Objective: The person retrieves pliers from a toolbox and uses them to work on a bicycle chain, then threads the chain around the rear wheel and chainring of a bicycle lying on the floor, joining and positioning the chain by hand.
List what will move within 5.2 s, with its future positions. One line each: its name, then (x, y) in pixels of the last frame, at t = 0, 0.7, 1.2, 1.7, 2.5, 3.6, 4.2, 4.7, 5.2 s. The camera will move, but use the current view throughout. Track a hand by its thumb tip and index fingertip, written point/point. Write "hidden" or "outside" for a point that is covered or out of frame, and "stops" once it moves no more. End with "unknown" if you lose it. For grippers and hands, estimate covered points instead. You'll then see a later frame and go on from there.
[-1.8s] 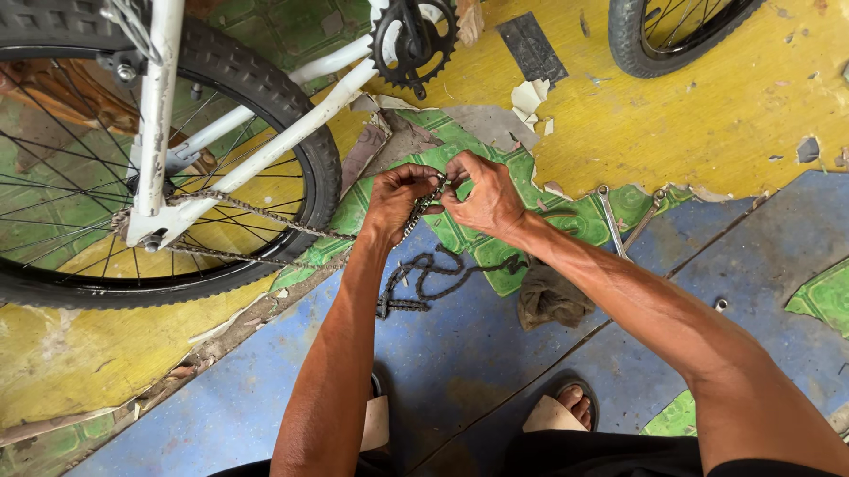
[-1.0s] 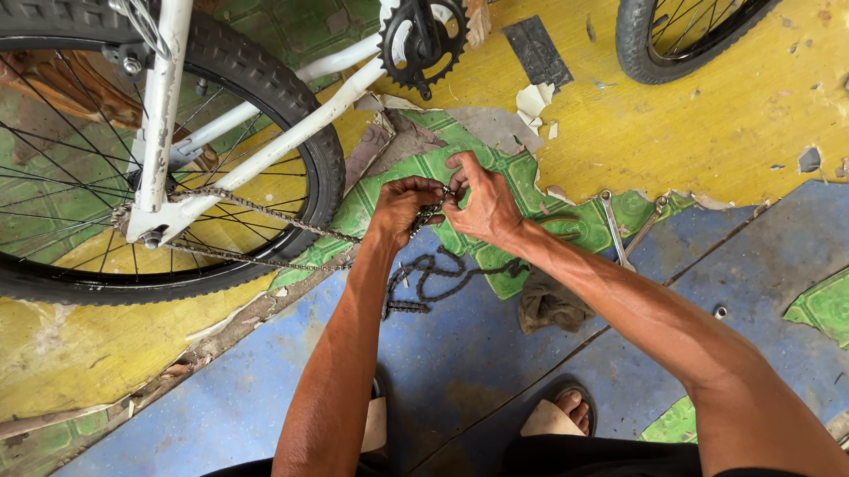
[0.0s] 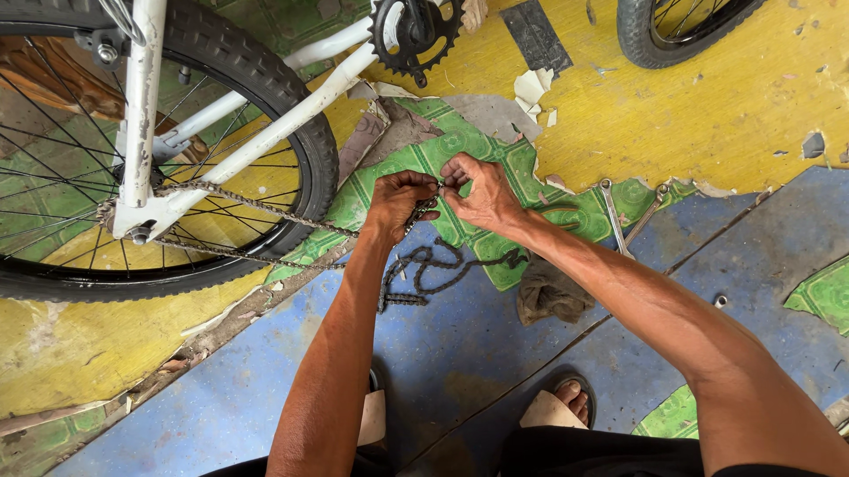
left hand: (439, 182)/(437, 180) (445, 187)/(444, 184) (445, 188)/(444, 188) (444, 188)/(442, 186) (441, 179)/(444, 168) (438, 192)/(437, 181) (443, 192)/(442, 183) (439, 196)/(440, 190) (439, 205)/(442, 203)
right hand: (438, 188)/(441, 174) (446, 196)/(446, 164) (442, 204)/(441, 169) (440, 194)/(438, 162) (420, 198)/(419, 190) (434, 174)/(435, 169) (441, 189)/(441, 169) (440, 188)/(441, 180) (446, 197)/(445, 185)

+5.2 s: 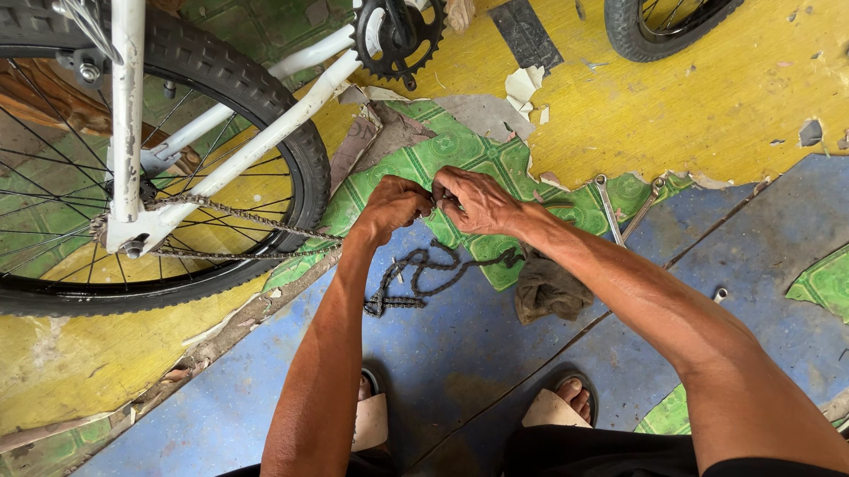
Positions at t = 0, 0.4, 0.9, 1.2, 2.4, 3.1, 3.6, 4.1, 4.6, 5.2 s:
rusty silver bicycle chain: (285, 228) (288, 226) (288, 227) (289, 227) (289, 230) (280, 230) (281, 224) (284, 226) (280, 223) (257, 230)
left hand: (432, 210)/(435, 208) (434, 212)/(436, 213) (434, 205)/(439, 206) (437, 205)/(440, 208) (441, 207)/(438, 212) (432, 202)/(420, 211) (430, 195)/(429, 205) (436, 193)/(429, 202) (438, 210)/(424, 212) (430, 189)/(416, 203)
right hand: (438, 202)/(437, 190) (440, 207)/(443, 195) (444, 213)/(443, 186) (438, 212)/(437, 191) (484, 185)/(484, 182) (609, 221)/(638, 213) (468, 192)/(472, 180) (435, 206)/(436, 194) (434, 212)/(436, 201) (635, 206)/(645, 195)

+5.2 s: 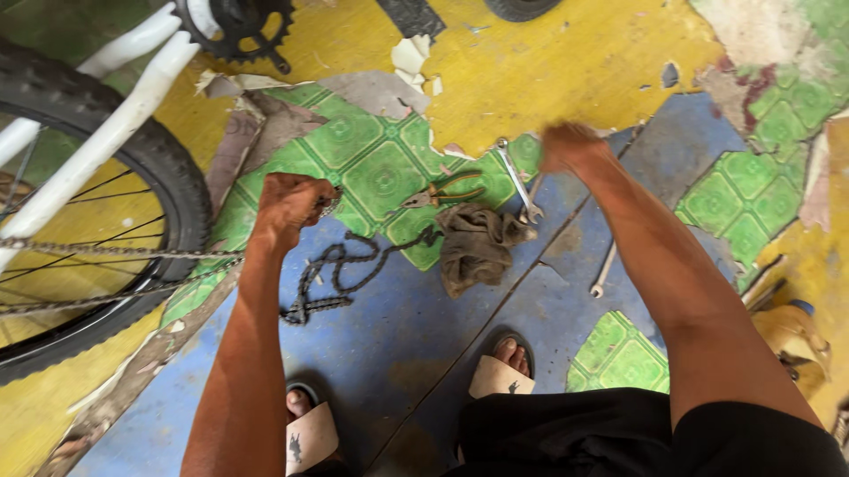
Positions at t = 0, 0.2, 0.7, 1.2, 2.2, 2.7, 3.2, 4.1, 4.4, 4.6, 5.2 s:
rusty silver bicycle chain: (159, 253) (172, 247) (164, 246) (178, 252) (178, 248) (175, 244) (173, 245) (169, 244) (169, 245) (170, 243) (211, 234)
dirty brown rag: (478, 246) (478, 246) (478, 246) (478, 255) (480, 133) stops
small silver wrench: (605, 268) (605, 268) (591, 241) (548, 185) stops
left hand: (348, 176)/(336, 193) (351, 174)/(334, 189) (343, 175)/(333, 187) (340, 176)/(329, 191) (345, 185)/(331, 197) (349, 191)/(349, 190) (345, 188)/(343, 190) (343, 197)/(341, 200) (341, 192)/(344, 193) stops
right hand: (544, 162)/(551, 151) (609, 224)/(627, 221) (583, 223)/(593, 235) (477, 253)/(466, 215) (354, 198)/(355, 189) (354, 193)/(358, 188) (354, 196)/(358, 182) (355, 207)/(356, 201) (385, 186)/(379, 184) (378, 190)/(367, 178) (349, 200)/(350, 189)

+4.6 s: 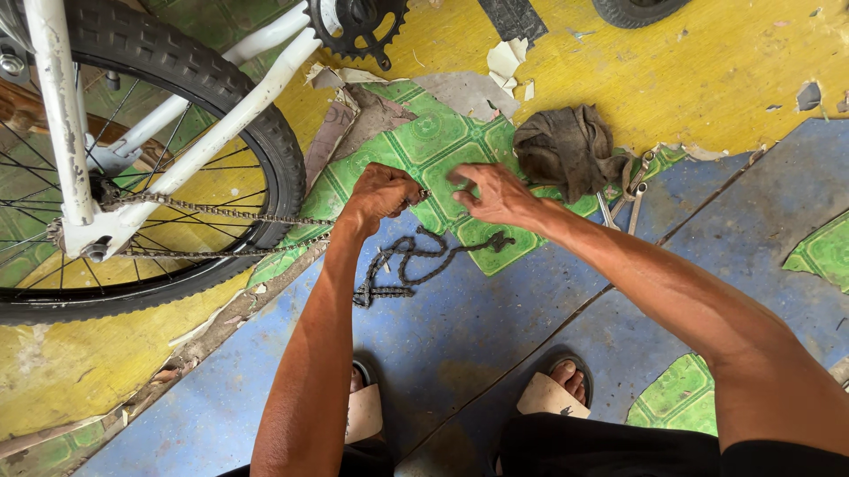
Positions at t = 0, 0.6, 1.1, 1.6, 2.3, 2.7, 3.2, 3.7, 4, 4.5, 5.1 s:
rusty silver bicycle chain: (265, 219) (299, 216) (300, 217) (303, 208) (303, 215) (304, 212) (299, 214) (329, 187) (305, 201) (299, 216) (265, 204)
left hand: (420, 196)/(420, 199) (423, 192)/(421, 197) (422, 185)/(417, 191) (428, 171)/(423, 167) (422, 177)/(421, 179) (421, 172)/(419, 184) (419, 182)/(419, 189) (441, 146)/(435, 145) (410, 160)/(411, 156) (50, 225)/(51, 214) (165, 209)/(157, 209)
right hand: (452, 195)/(443, 182) (424, 201)/(426, 191) (419, 193)/(419, 181) (429, 184)/(430, 181) (422, 185)/(427, 177) (420, 179)/(423, 173) (429, 186)/(429, 178) (445, 155)/(450, 150) (427, 164)/(434, 160) (422, 186)/(421, 172) (286, 183)/(306, 188)

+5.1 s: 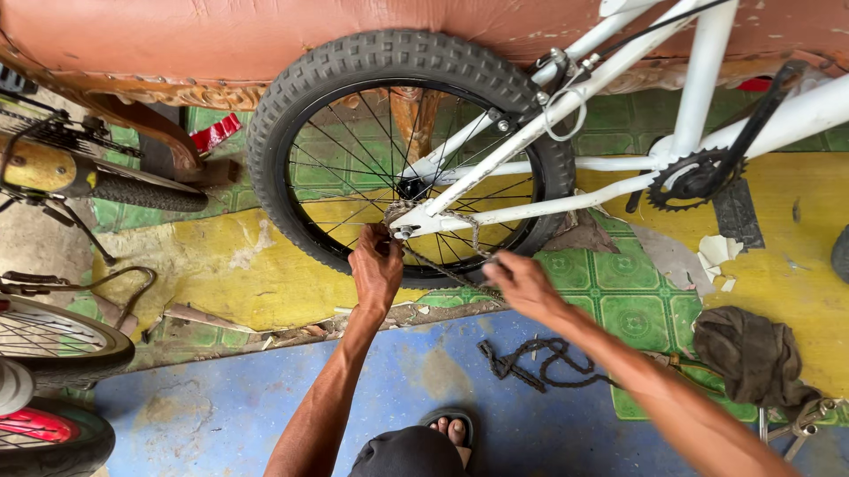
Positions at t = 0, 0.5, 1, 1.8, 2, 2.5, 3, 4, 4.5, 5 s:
rusty silver bicycle chain: (458, 272) (420, 235) (410, 280) (386, 242) (341, 201) (283, 224) (202, 237) (204, 216) (263, 129) (254, 178)
left hand: (393, 237)/(387, 234) (365, 242)/(364, 240) (428, 167)/(437, 143) (348, 118)/(356, 105) (290, 140)/(288, 132) (233, 226)/(215, 226) (102, 242)/(108, 235) (68, 145)/(55, 149) (122, 19)/(138, 30) (68, 92)/(91, 109)
right hand: (481, 266)/(489, 276) (524, 159)/(513, 164) (496, 164)/(467, 158) (534, 231)/(529, 247) (523, 170)/(516, 181) (504, 234)/(504, 246) (569, 337)/(570, 318) (532, 293)/(534, 281) (584, 280)/(585, 267) (524, 270)/(525, 258)

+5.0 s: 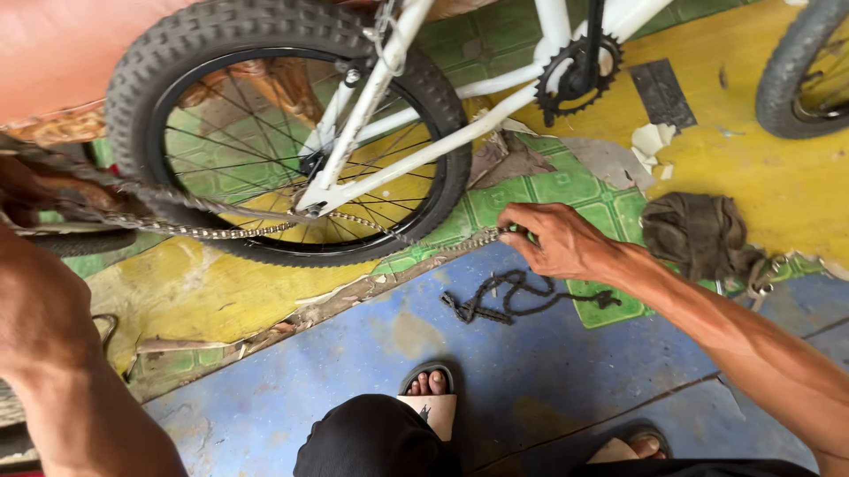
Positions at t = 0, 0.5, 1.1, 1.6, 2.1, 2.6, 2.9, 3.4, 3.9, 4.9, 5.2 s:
rusty silver bicycle chain: (219, 233) (360, 294) (674, 334) (553, 353) (546, 343) (557, 340) stops
black bicycle chain: (508, 293) (508, 293) (508, 293) (508, 293) (508, 293) (508, 293) (505, 269) (494, 267) (473, 269) (423, 248) (343, 233)
right hand: (508, 238)/(505, 225) (585, 213)/(589, 201) (719, 313)/(720, 298) (577, 328)/(576, 326) (565, 312)/(568, 298) (550, 309)/(551, 290) (547, 310)/(541, 291) (523, 287)/(507, 268) (519, 296)/(518, 290) (512, 259)/(515, 253) (481, 221)/(478, 212)

